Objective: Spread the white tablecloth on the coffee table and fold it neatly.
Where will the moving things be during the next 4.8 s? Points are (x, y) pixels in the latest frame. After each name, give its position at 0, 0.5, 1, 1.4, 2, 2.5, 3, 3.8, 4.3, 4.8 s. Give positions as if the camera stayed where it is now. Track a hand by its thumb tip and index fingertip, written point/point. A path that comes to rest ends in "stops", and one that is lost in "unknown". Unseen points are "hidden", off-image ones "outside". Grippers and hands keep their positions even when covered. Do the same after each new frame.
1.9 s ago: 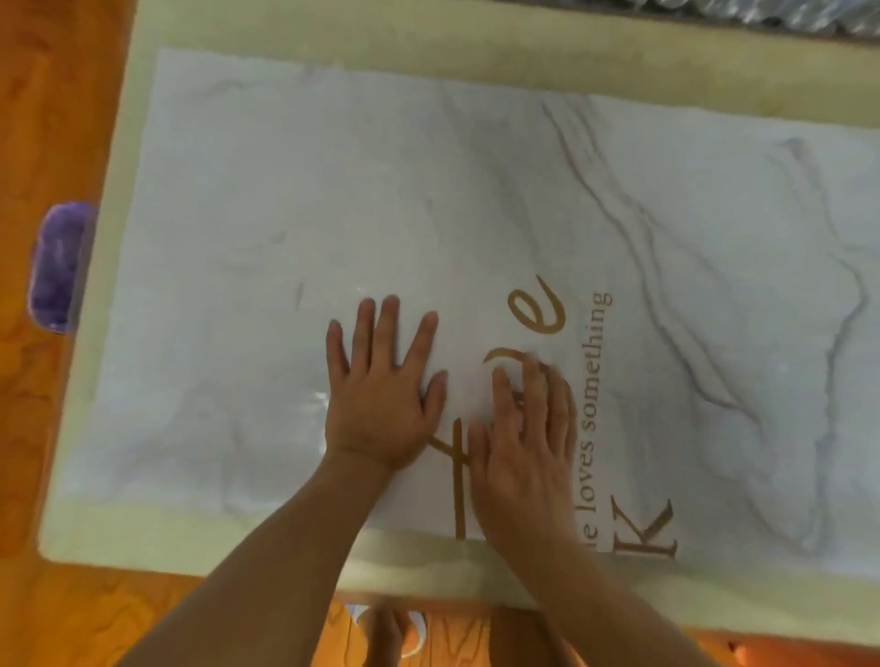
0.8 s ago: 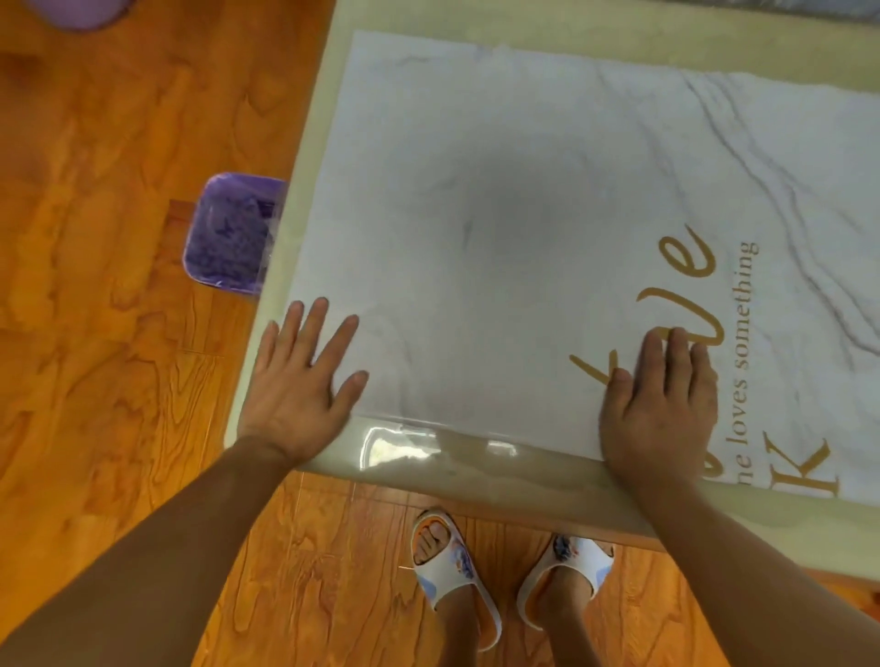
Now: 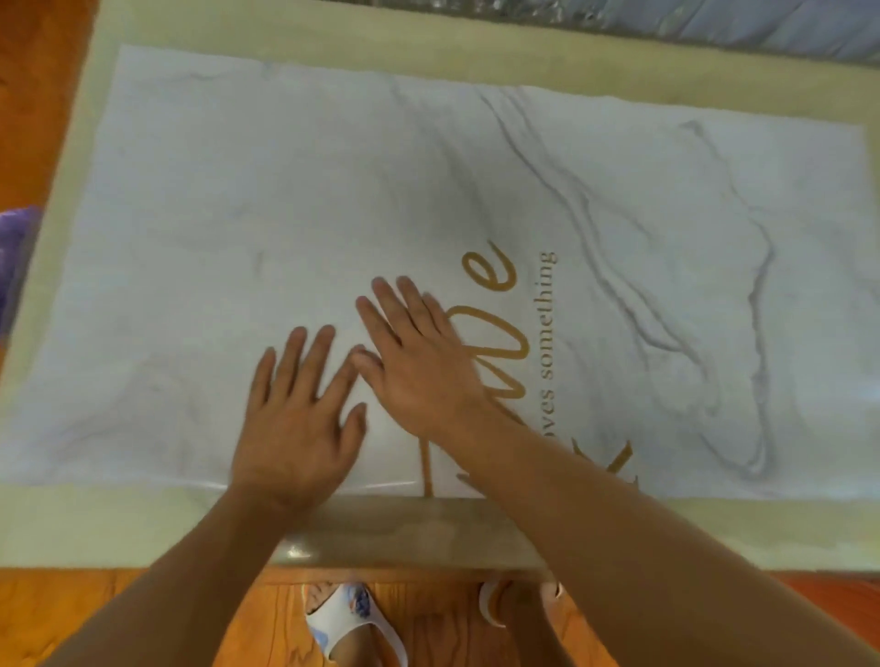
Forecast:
white marble-patterned tablecloth with gold lettering: (474, 282) (529, 278) (589, 279) (592, 280) (606, 280) (610, 281) (593, 274) (527, 277) (557, 280) (596, 285)
left hand: (357, 406)/(349, 347) (604, 316)/(589, 277) (616, 320)/(593, 277) (621, 316)/(594, 275) (620, 317)/(593, 275) (632, 317)/(603, 271) (639, 312)/(609, 264) (531, 418)/(513, 363) (535, 414)/(509, 365) (563, 431)/(542, 372)
right hand: (363, 345)/(369, 293) (669, 252)/(684, 212) (816, 179)/(845, 151) (776, 135)/(795, 107) outside outside/(878, 195) (682, 367)/(675, 320) (588, 405)/(588, 370) (757, 447)/(773, 402) (860, 456)/outside

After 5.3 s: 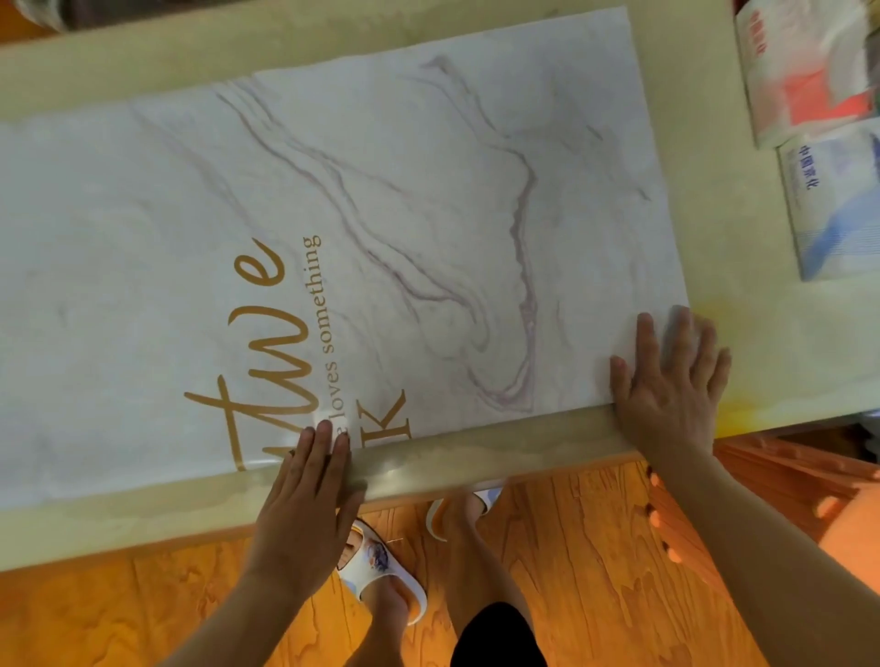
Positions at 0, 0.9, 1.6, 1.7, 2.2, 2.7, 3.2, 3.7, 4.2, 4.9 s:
white marble-patterned tablecloth with gold lettering: (309, 261) (223, 274) (28, 321) (22, 320) outside outside outside outside (19, 334) (38, 318)
left hand: (357, 491)/(337, 438) (327, 514)/(309, 448) outside outside outside outside outside outside outside outside
right hand: (622, 359)/(661, 318) (451, 305)/(483, 272) (121, 433)/(93, 388) (96, 430)/(80, 379) (48, 464)/(32, 415) (45, 507)/(6, 459) (29, 510)/(1, 474) (284, 453)/(283, 402) (264, 447)/(243, 399) (272, 447)/(283, 396)

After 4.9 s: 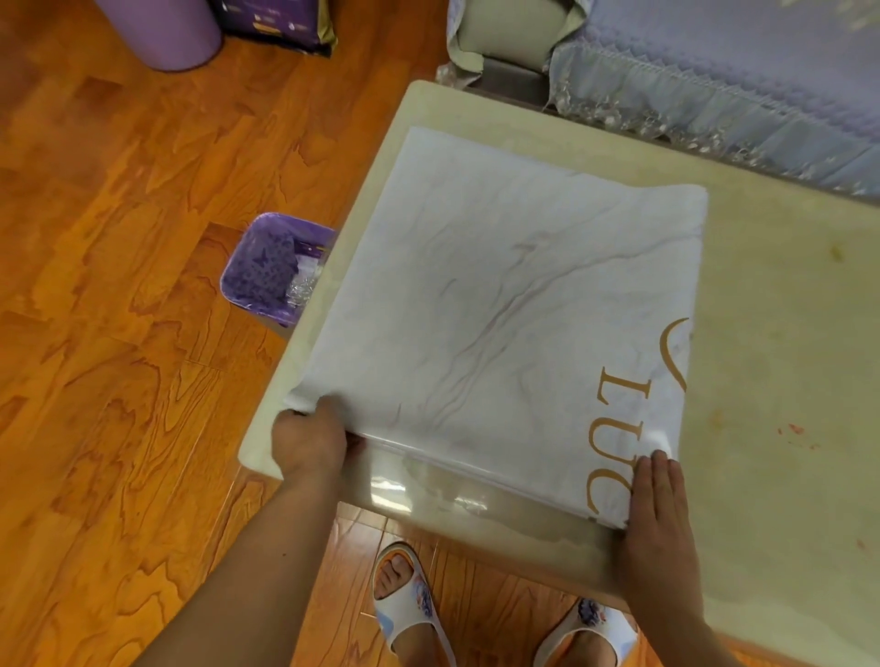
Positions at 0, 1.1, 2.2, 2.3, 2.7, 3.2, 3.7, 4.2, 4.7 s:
white marble-patterned tablecloth with gold lettering: (516, 303) (504, 303) (499, 281) (502, 270) (512, 238) (503, 240) stops
left hand: (334, 399)/(328, 406) (308, 411)/(291, 393) (361, 251)/(350, 251) (373, 223)/(358, 225) (387, 203)/(389, 201) (387, 201)/(379, 181) (388, 207)/(370, 174) (386, 215)/(391, 190) (388, 214)/(389, 176)
right hand: (632, 514)/(648, 468) (625, 519)/(637, 465) (478, 156)/(476, 136) (469, 153)/(472, 136) (468, 157)/(466, 124) (469, 138)/(476, 143) (475, 142)/(481, 143) (477, 147)/(472, 138) (476, 144)/(468, 128)

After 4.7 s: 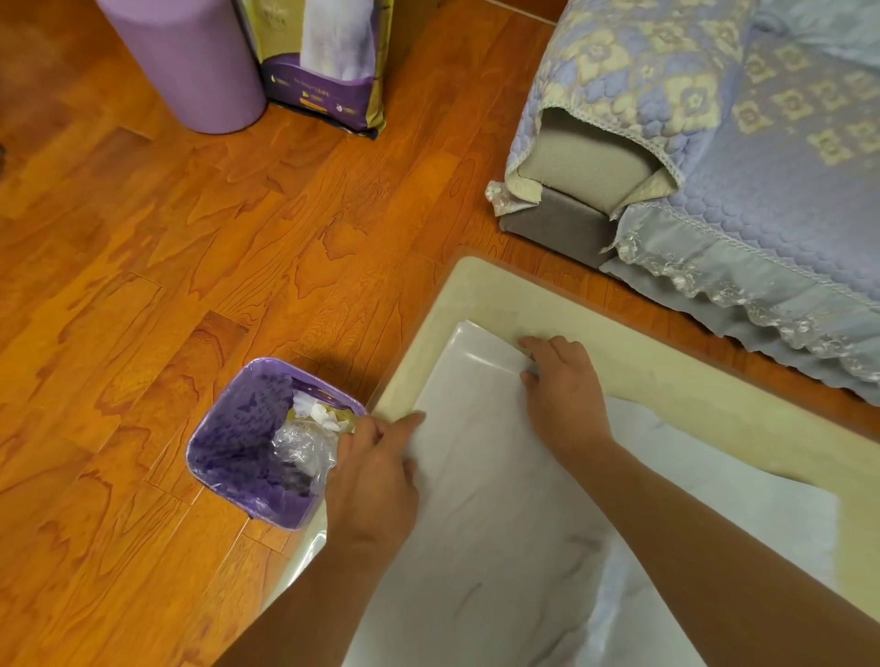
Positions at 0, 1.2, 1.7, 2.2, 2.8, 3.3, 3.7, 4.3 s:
left hand: (406, 458)/(415, 405) (410, 430)/(405, 438) (418, 437)/(406, 426) (420, 428)/(407, 432) (413, 429)/(404, 415) (422, 445)/(408, 400) (421, 441)/(419, 393) (413, 458)/(418, 422)
right hand: (535, 370)/(526, 344) (506, 351)/(522, 366) (504, 353)/(514, 355) (503, 351)/(507, 358) (520, 351)/(510, 345) (503, 353)/(494, 339) (508, 354)/(497, 326) (512, 355)/(511, 348)

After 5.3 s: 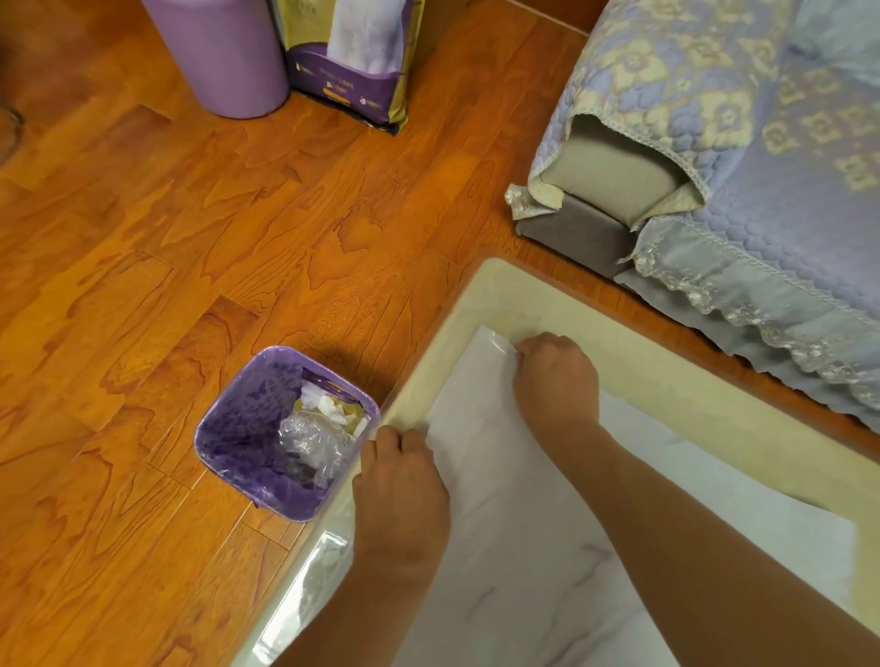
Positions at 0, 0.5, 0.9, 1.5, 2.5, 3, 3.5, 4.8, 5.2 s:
white marble-patterned tablecloth with gold lettering: (577, 536) (576, 541) (571, 545) (555, 646) outside (570, 657) (585, 664) (575, 658) (573, 663)
left hand: (422, 445)/(412, 420) (423, 467)/(410, 436) (431, 481)/(421, 434) outside/(400, 646) outside outside outside outside outside
right hand: (538, 354)/(528, 362) (532, 340)/(530, 346) (525, 340)/(522, 347) (508, 384)/(520, 360) outside outside (766, 591)/(758, 516) (463, 514)/(451, 447) (413, 576)/(401, 490)

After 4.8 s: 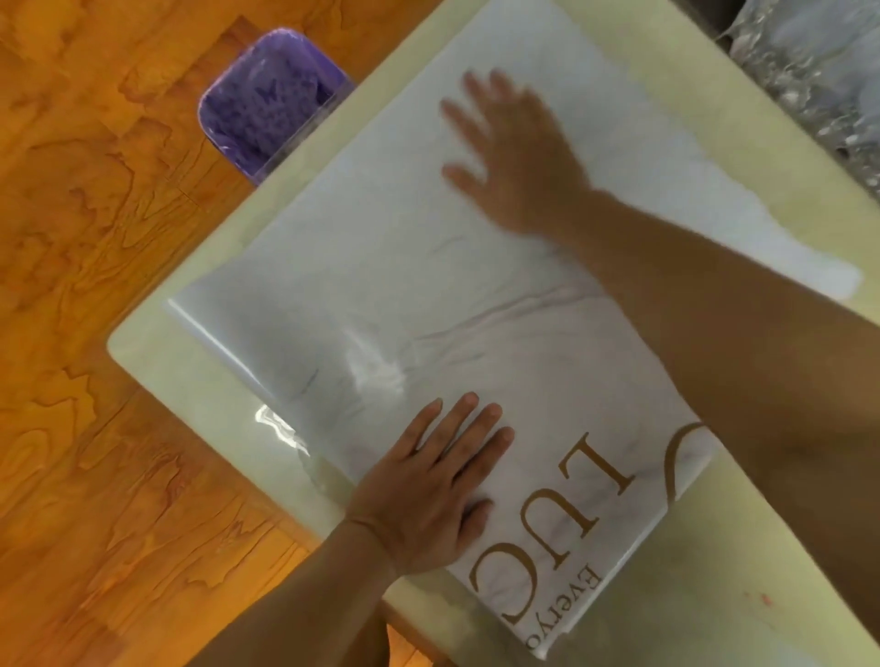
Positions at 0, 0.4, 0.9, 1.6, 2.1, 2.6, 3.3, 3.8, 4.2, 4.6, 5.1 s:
white marble-patterned tablecloth with gold lettering: (523, 309) (519, 306) (542, 306) (529, 313) (528, 312) (525, 306) (529, 308) (542, 329) (598, 471) (631, 516) (708, 573)
left hand: (485, 496)/(494, 423) (487, 498)/(496, 424) (486, 498)/(497, 426) (421, 416)/(423, 366) (252, 301)/(209, 274) (242, 267)/(195, 282) (243, 280)/(217, 299) (207, 266)/(183, 276) (308, 497)/(303, 500) (345, 569)/(330, 516) outside/(447, 597)
right hand: (447, 160)/(451, 101) (384, 195)/(388, 127) (309, 354)/(281, 289) (507, 400)/(538, 355) (509, 400)/(542, 353) (508, 399)/(539, 355) (581, 566)/(631, 585) (652, 610)/(631, 587) outside outside/(811, 644) outside/(801, 630)

